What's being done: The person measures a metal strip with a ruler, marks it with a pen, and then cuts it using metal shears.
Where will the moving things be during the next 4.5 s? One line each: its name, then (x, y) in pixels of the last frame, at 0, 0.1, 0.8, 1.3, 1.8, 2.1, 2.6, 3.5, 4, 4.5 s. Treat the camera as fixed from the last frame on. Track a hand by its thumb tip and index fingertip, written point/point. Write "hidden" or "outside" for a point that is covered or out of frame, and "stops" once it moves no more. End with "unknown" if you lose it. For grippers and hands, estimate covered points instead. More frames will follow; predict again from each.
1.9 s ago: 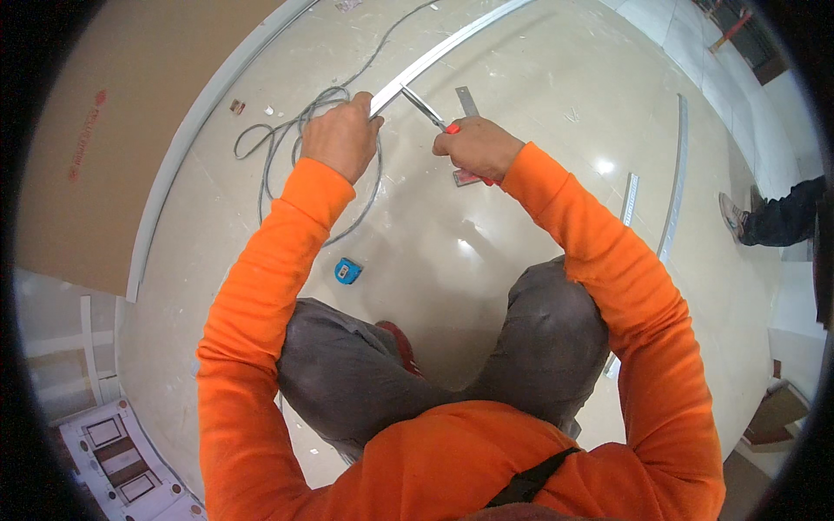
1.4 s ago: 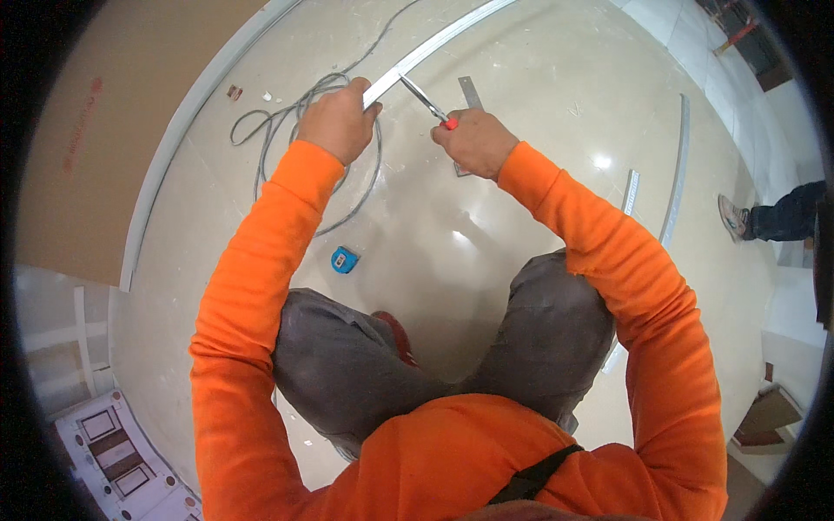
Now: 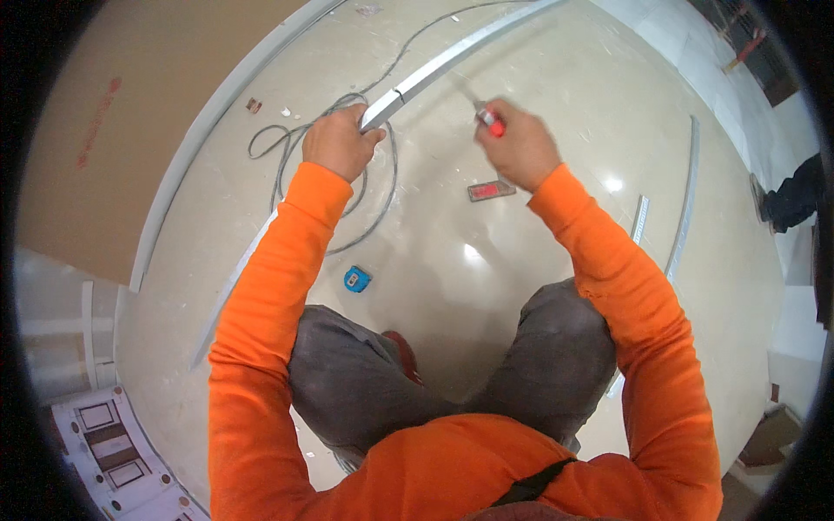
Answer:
red-handled metal shears: (485, 113) (524, 72) (490, 126) (443, 129) (460, 137) (532, 115) (609, 228) (449, 157) (602, 114) (511, 253)
silver metal channel strip: (467, 46) (481, 45) (490, 73) (498, 83) (463, 84) (463, 84) (463, 84) (335, 31) (363, 222) (432, 260)
silver metal channel strip: (258, 238) (258, 235) (378, 107) (394, 127) (391, 126) (352, 151) (393, 211) (332, 271) stops
left hand: (382, 132)/(366, 119) (379, 135)/(363, 129) (401, 123)/(391, 122) (410, 137)/(395, 121) (408, 143)/(398, 139) (363, 167)/(354, 165) (420, 145)/(413, 137) outside (347, 250)/(338, 239) (369, 284)/(368, 268)
right hand: (482, 128)/(489, 122) (501, 86)/(511, 77) (485, 146)/(484, 142) (442, 161)/(442, 162) (442, 166)/(456, 175) (518, 126)/(514, 143) (605, 244)/(612, 228) (434, 181)/(436, 177) (568, 126)/(562, 123) (506, 263)/(498, 242)

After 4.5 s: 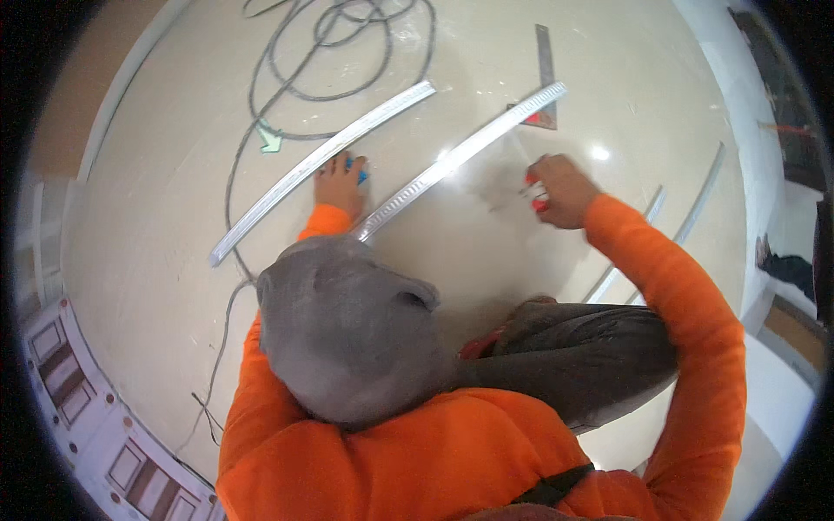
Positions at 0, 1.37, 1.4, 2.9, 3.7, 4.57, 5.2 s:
red-handled metal shears: (534, 193) (489, 229) (489, 229) (484, 234) (560, 112) (565, 105) (585, 97)
silver metal channel strip: (453, 159) (453, 159) (453, 159) (453, 159) outside hidden hidden
blue tape measure: (356, 171) (304, 289) (304, 289) (386, 152) (402, 172) stops
left hand: (359, 184)/(363, 164) (304, 290)/(298, 282) (305, 290)/(298, 283) (409, 173)/(392, 144) unknown
right hand: (537, 204)/(534, 178) (575, 80)/(576, 82) (575, 80)/(576, 82) (492, 252)/(479, 207) (578, 151)/(563, 133) (580, 166)/(556, 143) (609, 161)/(583, 141)

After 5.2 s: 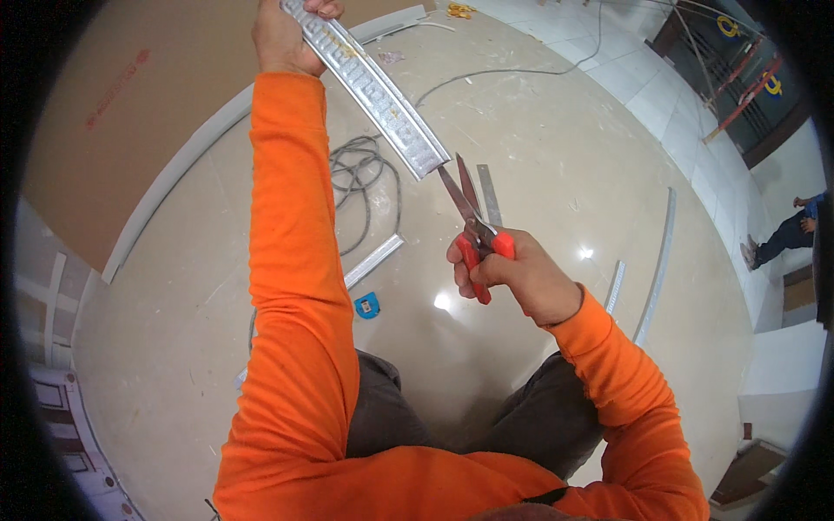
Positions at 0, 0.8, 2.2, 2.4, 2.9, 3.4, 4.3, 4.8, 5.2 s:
silver metal channel strip: (354, 70) (346, 69) (386, 84) (384, 82) (382, 78) (378, 77) (377, 78) (371, 85) (372, 87)
right hand: (477, 269)/(462, 262) (485, 257)/(468, 252) (475, 256)/(461, 250) (474, 255)/(460, 248) (476, 249)/(466, 249) (469, 246)/(470, 256) (462, 245)/(462, 233) (460, 257)/(450, 252) (452, 259)/(455, 270)

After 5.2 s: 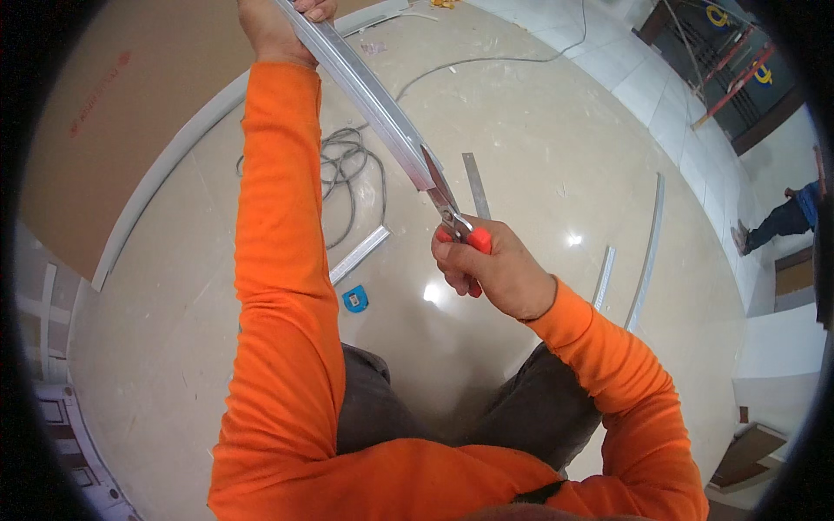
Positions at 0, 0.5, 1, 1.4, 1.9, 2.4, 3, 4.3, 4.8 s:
silver metal channel strip: (353, 76) (352, 78) (361, 77) (372, 81) (374, 79) (382, 83) (359, 82) (374, 75) (378, 85)
right hand: (438, 247)/(441, 258) (433, 241)/(440, 257) (436, 238)/(442, 251) (438, 238)/(443, 256) (435, 237)/(441, 251) (436, 241)/(431, 247) (438, 248)/(428, 238) (441, 244)/(427, 234) (442, 238)/(434, 223)

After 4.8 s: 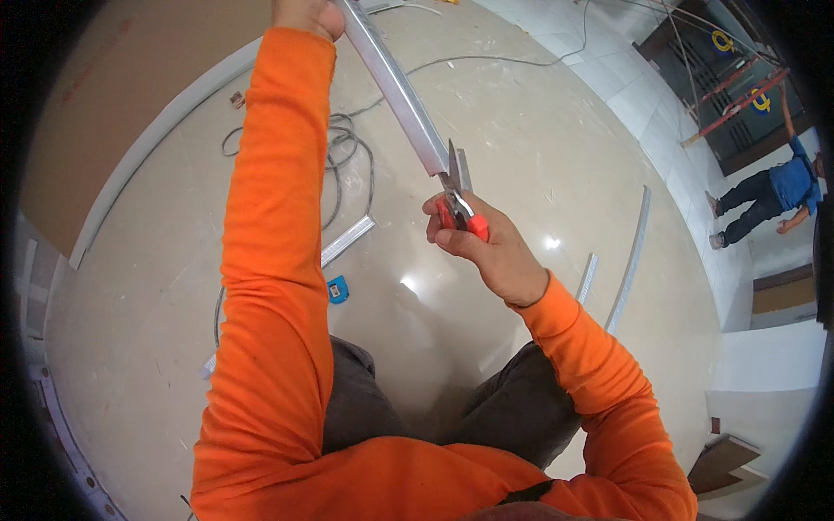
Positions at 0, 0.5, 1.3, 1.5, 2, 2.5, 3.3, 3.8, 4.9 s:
red-handled metal shears: (459, 207) (464, 206) (467, 210) (462, 211) (473, 216) (473, 199) (473, 201) (477, 198) (542, 118)
silver metal channel strip: (384, 70) (388, 71) (389, 59) (384, 60) (406, 57) (390, 56) (392, 57) (397, 57) (420, 45)
left hand: outside outside outside outside outside outside outside outside (383, 30)/(409, 23)
right hand: (440, 235)/(431, 218) (443, 229)/(443, 237) (445, 231)/(449, 245) (442, 231)/(447, 247) (461, 231)/(437, 251) (453, 224)/(444, 214) (451, 222)/(455, 241) (453, 217)/(459, 237) (530, 149)/(562, 113)

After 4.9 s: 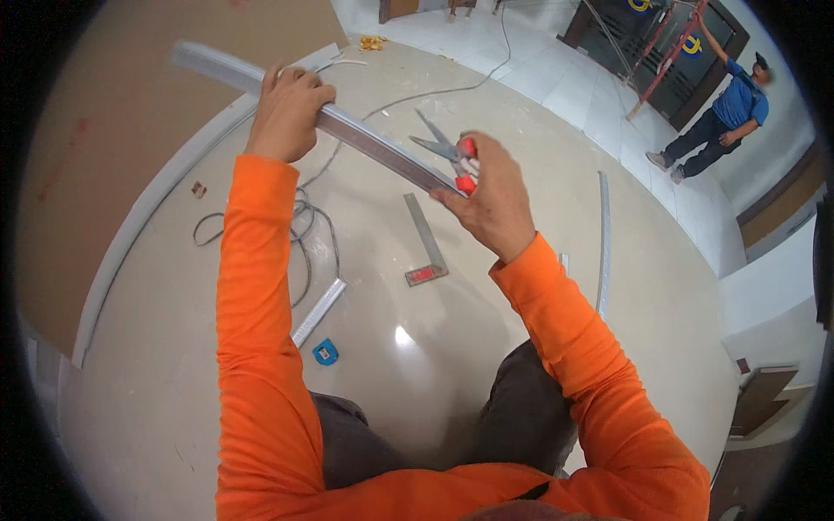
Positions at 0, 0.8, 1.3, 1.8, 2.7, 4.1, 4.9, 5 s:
red-handled metal shears: (452, 154) (458, 229) (403, 278) (399, 267) (402, 259) stops
silver metal channel strip: (332, 120) (328, 165) (277, 156) (298, 155) (301, 155) (293, 154) (307, 153) (307, 153)
left hand: (301, 111)/(322, 98) (285, 68)/(302, 83) (185, 82)/(201, 88) (200, 72)/(223, 75) (201, 79)/(225, 80) (179, 72)/(214, 65) (200, 65)/(226, 73) (199, 67)/(226, 73)
right hand: (450, 185)/(468, 143) (452, 250)/(444, 244) (407, 315)/(402, 307) (396, 301)/(388, 292) (396, 286)/(399, 291) (395, 299)/(387, 289) stops

